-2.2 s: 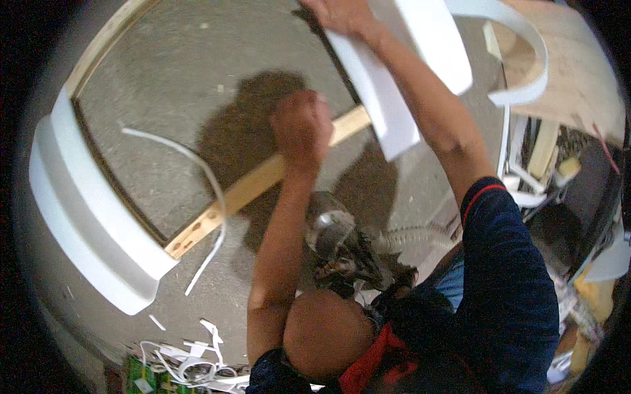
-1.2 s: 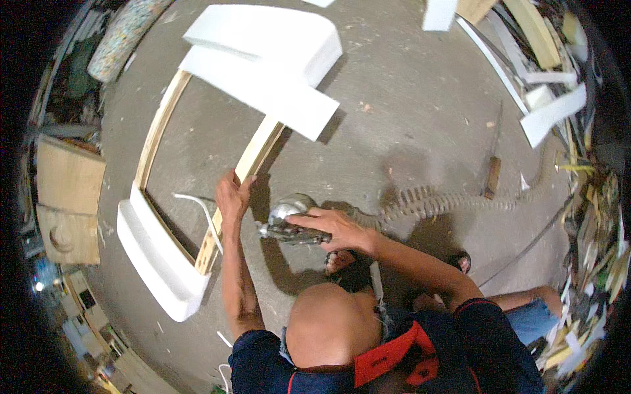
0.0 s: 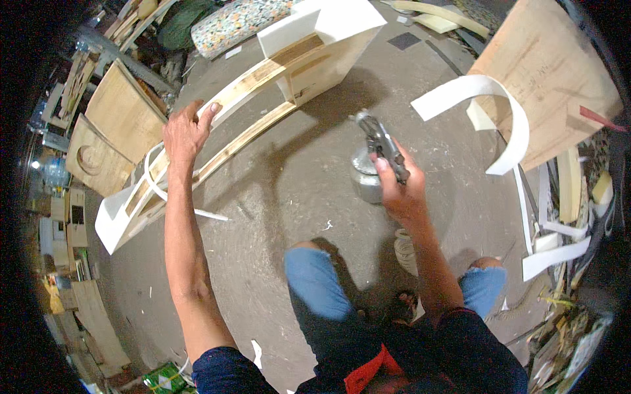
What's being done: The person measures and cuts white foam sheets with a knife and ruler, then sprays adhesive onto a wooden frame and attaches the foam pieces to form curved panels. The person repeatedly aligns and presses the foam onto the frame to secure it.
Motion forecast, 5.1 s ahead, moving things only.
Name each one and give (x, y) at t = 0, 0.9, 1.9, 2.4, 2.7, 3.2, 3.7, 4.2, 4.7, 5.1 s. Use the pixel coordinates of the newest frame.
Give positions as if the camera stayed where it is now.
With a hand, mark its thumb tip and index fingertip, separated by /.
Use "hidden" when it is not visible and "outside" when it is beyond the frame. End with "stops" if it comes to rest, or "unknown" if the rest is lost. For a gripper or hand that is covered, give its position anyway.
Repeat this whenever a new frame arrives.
wooden frame with white foam panels: (215, 108) (212, 106) (220, 102) (220, 113) (234, 122) (234, 121) (236, 123) (238, 126) (243, 123) (274, 88)
metal spray gun with coiled hose: (376, 160) (316, 116) (373, 151) (404, 156) (404, 159) (348, 139) (344, 125) (356, 126) (391, 146) (393, 152)
left hand: (211, 106)/(200, 106) (207, 97)/(201, 103) (212, 102)/(204, 109) (213, 110)/(204, 121) (224, 122)/(217, 128) (213, 117)/(209, 134) (213, 118)/(209, 137) (214, 123)/(210, 138) (216, 126)/(212, 122) (287, 90)/(286, 46)
right hand: (379, 162)/(382, 141) (315, 112)/(324, 111) (387, 138)/(380, 145) (401, 167)/(411, 154) (397, 173)/(409, 162) (364, 154)/(363, 139) (354, 142)/(355, 130) (366, 148)/(368, 134) (383, 163)/(398, 148) (376, 185)/(396, 167)

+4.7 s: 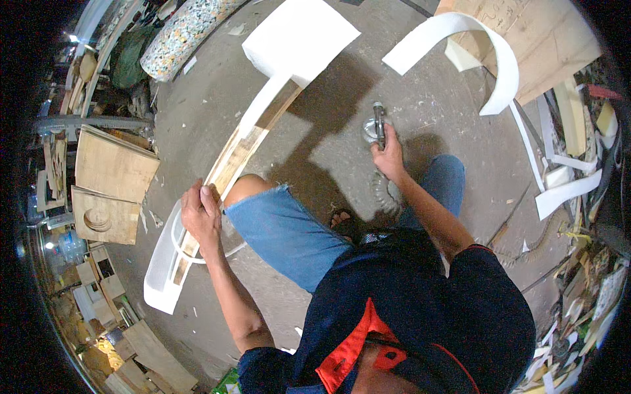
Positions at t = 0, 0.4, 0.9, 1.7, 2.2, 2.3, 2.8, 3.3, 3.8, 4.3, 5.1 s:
wooden frame with white foam panels: (227, 169) (237, 152) (243, 133) (262, 132) (267, 132) (268, 133) (272, 135) (222, 171) (224, 182) stops
left hand: (205, 185)/(199, 179) (251, 140)/(227, 106) (261, 152)/(267, 129) (263, 109)/(276, 86) (267, 115)/(279, 86) (267, 115)/(279, 86) (264, 117)/(271, 88) (263, 161)/(255, 149) (301, 142)/(308, 148) (306, 143)/(311, 148) (299, 150)/(305, 155)
right hand: (374, 142)/(384, 123) (373, 166)/(388, 143) (285, 123)/(283, 129) (290, 119)/(278, 127) (296, 118)/(282, 127) (297, 117)/(282, 126) (301, 114)/(288, 118) (311, 116)/(302, 122) (319, 127)/(328, 136) (289, 188)/(271, 121) (284, 188)/(269, 124)

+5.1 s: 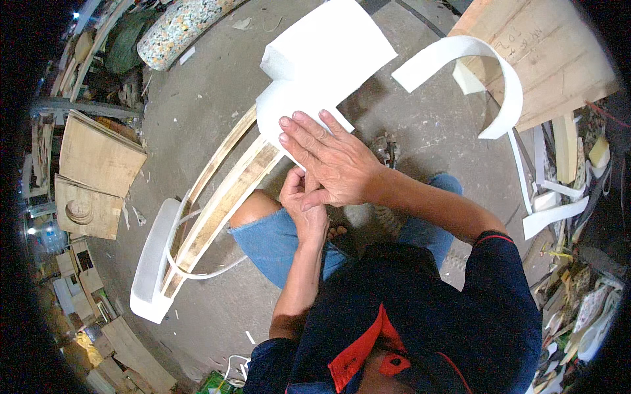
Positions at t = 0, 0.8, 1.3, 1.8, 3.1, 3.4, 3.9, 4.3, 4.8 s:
wooden frame with white foam panels: (229, 197) (222, 205) (243, 197) (239, 201) (230, 197) (230, 195) (234, 191) (231, 195) (231, 190)
long knife with wooden handle: (497, 236) (497, 236) (497, 236) (490, 241) (392, 78) (386, 78) (377, 86) (354, 101) (344, 113)
left hand: (312, 165)/(317, 171) (318, 160)/(323, 161) (294, 158)/(296, 152) (340, 174)/(340, 161) (342, 142)/(341, 136) (342, 138)/(340, 133) stops
right hand: (299, 209)/(286, 135) (301, 184)/(295, 114) (309, 194)/(311, 139) (480, 242)/(490, 239) (424, 68)/(412, 55) (413, 71)/(401, 59) (407, 76)/(394, 65) (391, 86)/(377, 77) (379, 96)/(364, 85)

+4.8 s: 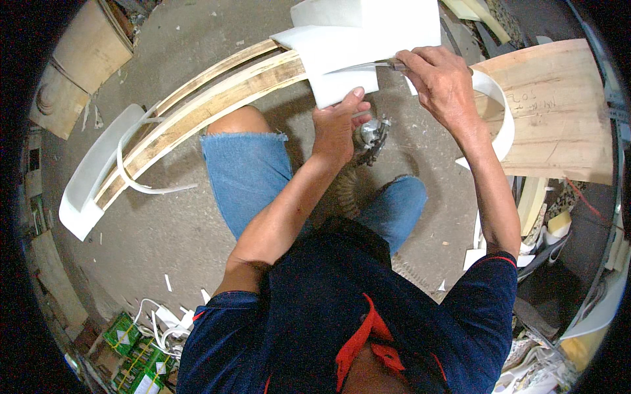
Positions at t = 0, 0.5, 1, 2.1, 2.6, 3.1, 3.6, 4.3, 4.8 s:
wooden frame with white foam panels: (212, 101) (205, 113) (205, 113) (209, 123) (206, 128) (195, 137) (196, 111) (175, 64) (175, 95)
long thin white foam trimming: (125, 177) (125, 177) (125, 177) (205, 285) (205, 259) stops
long knife with wooden handle: (377, 65) (395, 75) (461, 216) hidden (450, 242) (450, 242) (450, 242) (450, 242) hidden
small rectangular white foam offcut: (345, 86) (348, 91) (401, 132) stops
left hand: (358, 90)/(356, 88) (362, 99)/(360, 96) (362, 183)/(354, 163) (217, 282)/(206, 289) (209, 212)/(207, 212) (179, 201)/(191, 193) (123, 189)/(135, 171) (188, 109)/(193, 105) (105, 167)/(116, 155)
right hand: (410, 70)/(403, 54) (452, 85)/(441, 64) (455, 224)/(461, 227) (299, 116)/(315, 47) (295, 79)/(303, 41) (314, 82)/(335, 36) (426, 191)/(432, 193) (449, 155)/(462, 148) (473, 149)/(485, 143)

